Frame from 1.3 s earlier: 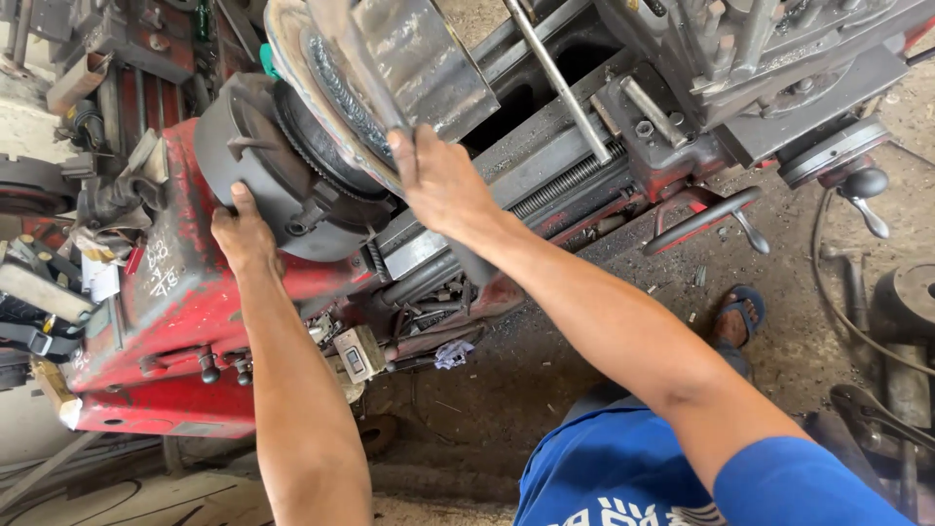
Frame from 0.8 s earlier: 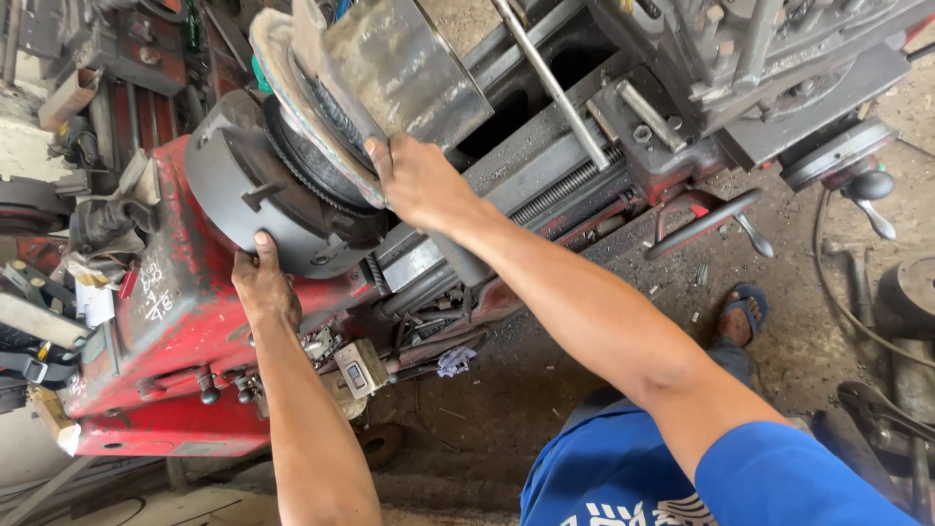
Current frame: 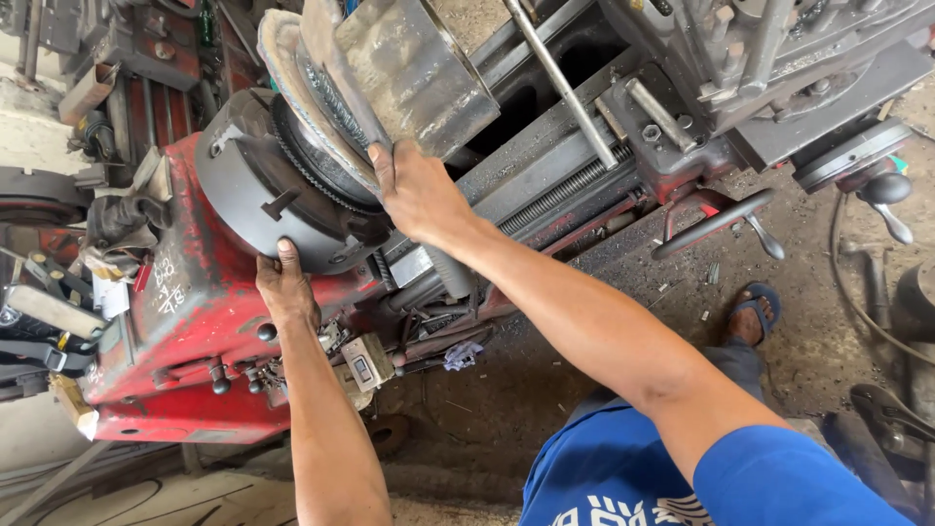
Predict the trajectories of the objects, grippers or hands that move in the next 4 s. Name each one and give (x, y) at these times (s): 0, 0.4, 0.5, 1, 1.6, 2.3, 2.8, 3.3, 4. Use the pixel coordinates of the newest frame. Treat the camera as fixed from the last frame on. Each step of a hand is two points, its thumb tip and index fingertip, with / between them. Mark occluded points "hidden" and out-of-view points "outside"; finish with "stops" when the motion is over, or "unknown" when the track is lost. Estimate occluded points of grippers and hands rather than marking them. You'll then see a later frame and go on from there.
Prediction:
metal file with dark handle: (381, 146) (387, 153) (387, 156) (386, 150) (397, 174) (382, 150) (379, 147) (378, 151) (374, 136)
left hand: (281, 244)/(265, 252) (289, 249)/(272, 249) (291, 250)/(274, 250) (300, 253)/(289, 250) (320, 265)/(310, 261) (348, 263)/(330, 254) (348, 262)/(332, 255) (351, 263)/(340, 261) (243, 208)/(239, 227)
right hand: (370, 151)/(386, 184) (381, 160)/(395, 193) (378, 167)/(395, 199) (377, 163)/(394, 192) (392, 178)/(406, 211) (374, 156)/(389, 189) (379, 160)/(390, 190) (374, 159)/(386, 190) (363, 144)/(385, 178)

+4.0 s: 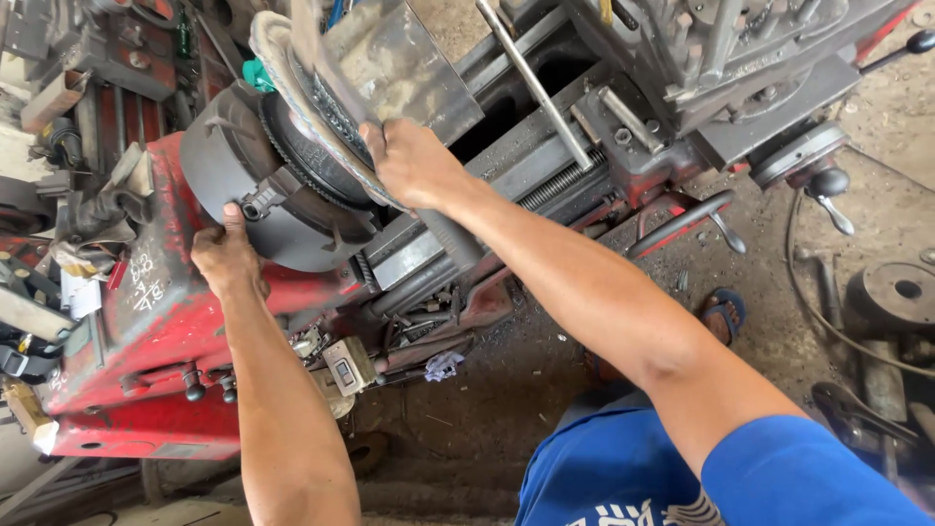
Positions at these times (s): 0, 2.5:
metal file with dark handle: (371, 129) (511, 118)
left hand: (232, 204)/(227, 225) (458, 320)/(486, 305)
right hand: (363, 134)/(381, 169) (669, 288)/(669, 292)

